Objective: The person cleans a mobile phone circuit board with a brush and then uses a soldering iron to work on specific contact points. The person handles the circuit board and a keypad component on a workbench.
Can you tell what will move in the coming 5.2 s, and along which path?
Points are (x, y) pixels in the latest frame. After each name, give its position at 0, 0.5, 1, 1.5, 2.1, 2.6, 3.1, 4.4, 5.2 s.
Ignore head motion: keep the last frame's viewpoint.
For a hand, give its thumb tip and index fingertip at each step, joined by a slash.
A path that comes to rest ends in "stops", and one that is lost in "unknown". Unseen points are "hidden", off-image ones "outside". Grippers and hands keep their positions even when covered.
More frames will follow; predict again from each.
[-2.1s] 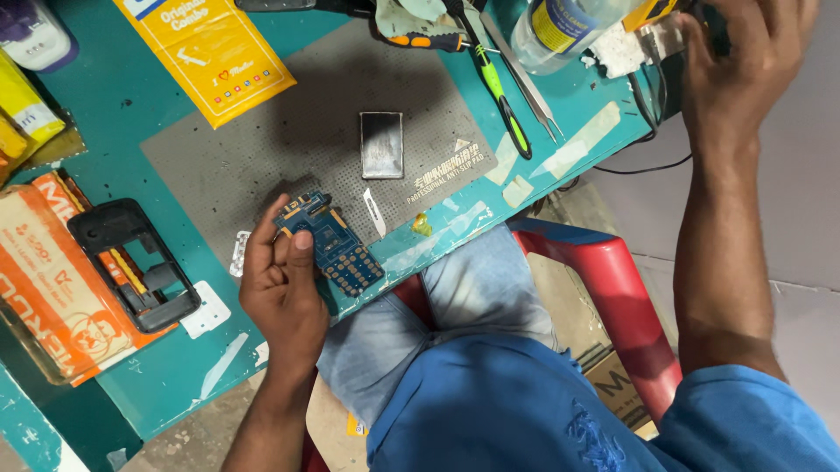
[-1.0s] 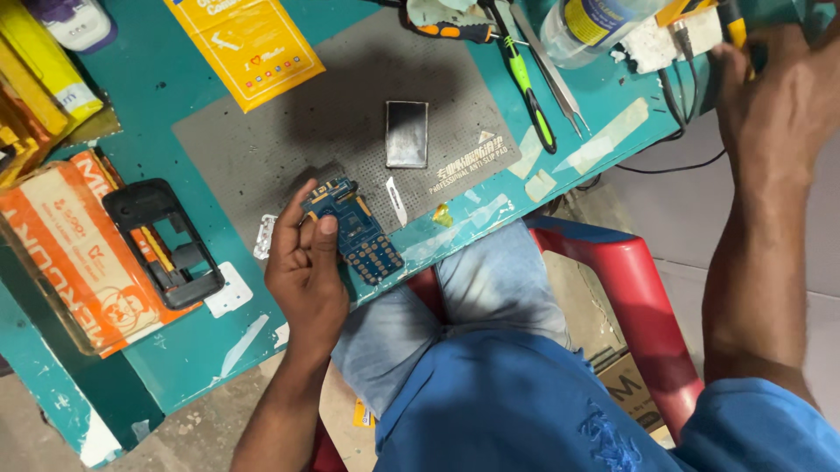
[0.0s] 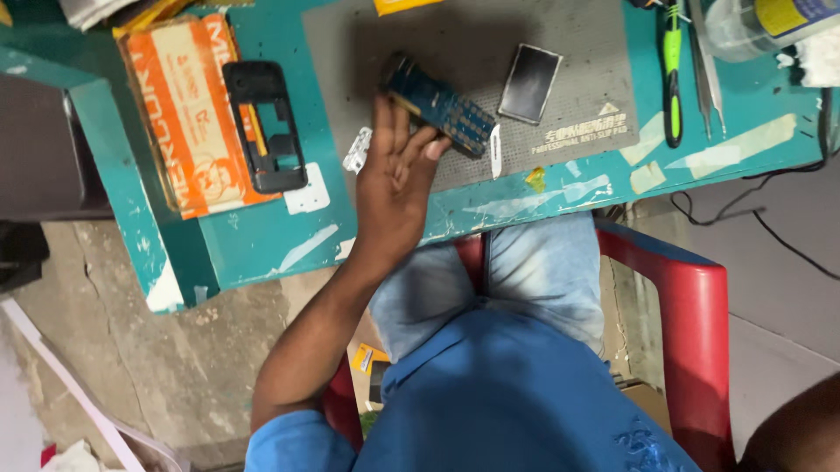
blue phone circuit board: (438, 106) (417, 107) (390, 136) stops
yellow and black soldering iron: (742, 148) (541, 232) (476, 246) (479, 249) stops
silver scalpel blade: (496, 151) (496, 151) (496, 151) (496, 151) (506, 165) (539, 185) (509, 188) (510, 192) (518, 185)
left hand: (432, 147)/(380, 86) (416, 154)/(396, 108) (487, 258)/(499, 255) (489, 264)/(493, 270) (489, 259)/(488, 276) (494, 263)/(487, 276) stops
right hand: (765, 263)/(775, 264) (547, 268)/(553, 274) (487, 289)/(485, 283) (528, 152)/(495, 140) (518, 173)/(528, 166) (539, 184)/(545, 174) (527, 190)/(524, 188) (526, 191)/(532, 184) (534, 189)/(538, 181)

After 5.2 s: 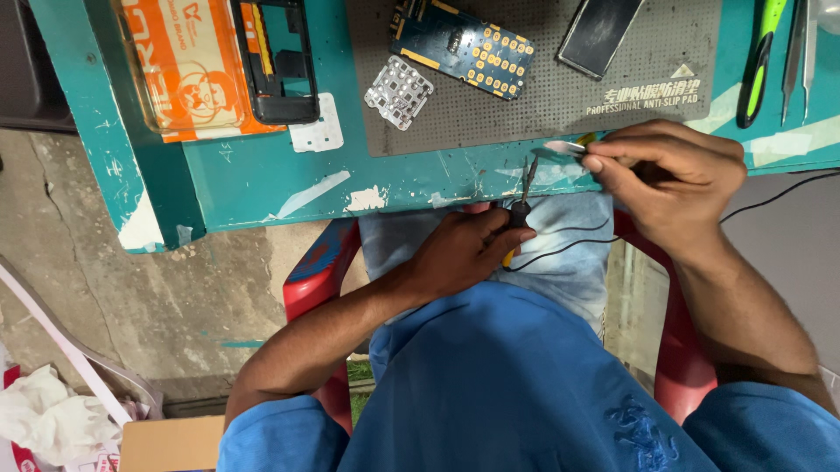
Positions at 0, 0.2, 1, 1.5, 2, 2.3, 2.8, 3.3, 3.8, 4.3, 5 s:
yellow and black soldering iron: (518, 214) (520, 214) (523, 228) (527, 236) (523, 238) (523, 233) (526, 232) (528, 231) (532, 233) (525, 216) (524, 212)
silver scalpel blade: (567, 148) (560, 157) (569, 169) (566, 187) (556, 191) (556, 190) (558, 189) (559, 187) (567, 189) (561, 163) (564, 155)
left hand: (527, 238)/(509, 247) (530, 239)/(509, 247) (535, 248)/(512, 253) (539, 266)/(507, 273) (534, 265)/(521, 265) (533, 262)/(516, 264) (533, 268)/(523, 262) (534, 263)/(536, 251) (536, 259)/(533, 254) (528, 241)/(526, 235) (526, 238)/(520, 239)
right hand: (590, 155)/(597, 145) (587, 159)/(596, 149) (599, 175)/(606, 160) (590, 200)/(593, 181) (583, 202)/(586, 180) (583, 204)/(588, 177) (587, 202)/(591, 179) (585, 200)/(588, 178) (596, 200)/(597, 179) (591, 167)/(592, 151) (588, 159)/(596, 142)

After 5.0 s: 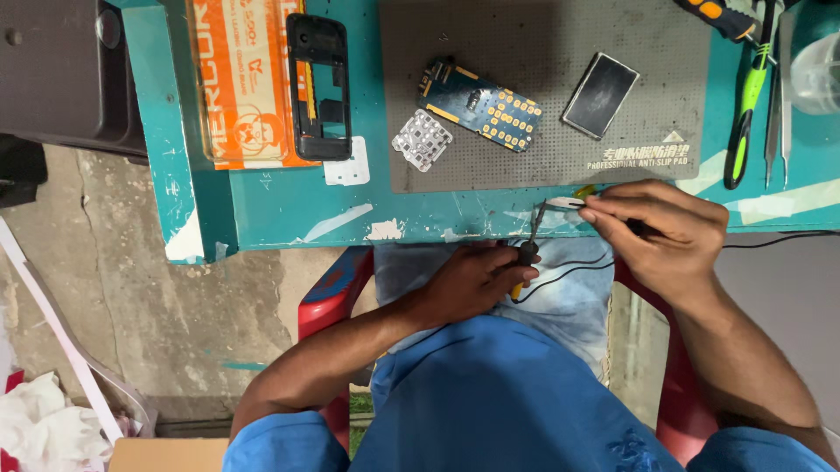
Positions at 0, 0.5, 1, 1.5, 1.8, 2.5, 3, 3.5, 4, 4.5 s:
left hand: (529, 276)/(523, 276) (534, 273)/(514, 277) (528, 278)/(511, 284) (526, 279)/(513, 284) (524, 279)/(512, 282) (524, 285)/(516, 278) (521, 280)/(522, 273) (521, 275)/(522, 269) (517, 281)/(507, 279) (516, 279)/(504, 274)

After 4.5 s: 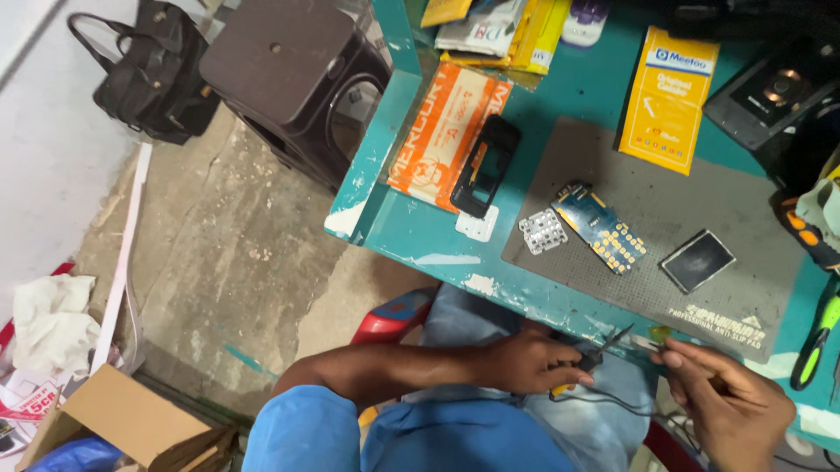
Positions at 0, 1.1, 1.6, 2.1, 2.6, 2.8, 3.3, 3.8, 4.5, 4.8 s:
silver scalpel blade: (647, 344) (645, 333) (632, 324) (638, 324) stops
right hand: (671, 352)/(673, 335) (666, 341)/(671, 332) (655, 330)/(660, 322) (660, 329)/(663, 320) (662, 330)/(663, 328) stops

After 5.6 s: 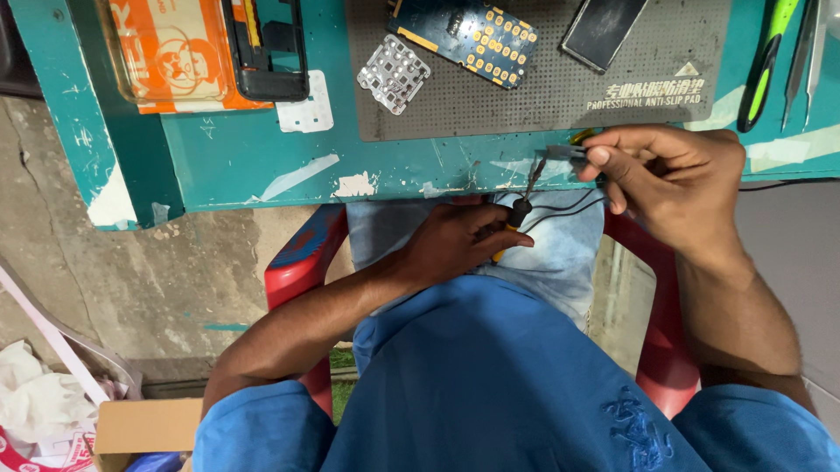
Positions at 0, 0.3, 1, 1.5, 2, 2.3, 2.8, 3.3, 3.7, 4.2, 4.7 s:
yellow and black soldering iron: (520, 210) (520, 209) (517, 210) (519, 211) (519, 210) (520, 210) (519, 209) (513, 216) (514, 225) stops
silver scalpel blade: (568, 152) (567, 157) (566, 152) (562, 148) (568, 142) (573, 130) (562, 145) (558, 153) stops
left hand: (520, 248)/(518, 235) (524, 247)/(512, 231) (520, 248)/(517, 238) (523, 246)/(513, 238) (522, 247)/(516, 234) (523, 247)/(516, 233) (520, 248)/(523, 235) (518, 258)/(502, 253) (524, 265)/(503, 254) (524, 256)/(511, 252) (524, 262)/(512, 256)
right hand: (600, 144)/(594, 140) (603, 146)/(596, 144) (596, 151)/(596, 142) (588, 149)/(590, 137) (592, 142)/(596, 129) (598, 140)/(603, 124) (594, 148)/(597, 136) (586, 155)/(588, 144) (592, 164)/(593, 141) (588, 166)/(588, 141) (591, 170)/(587, 145)

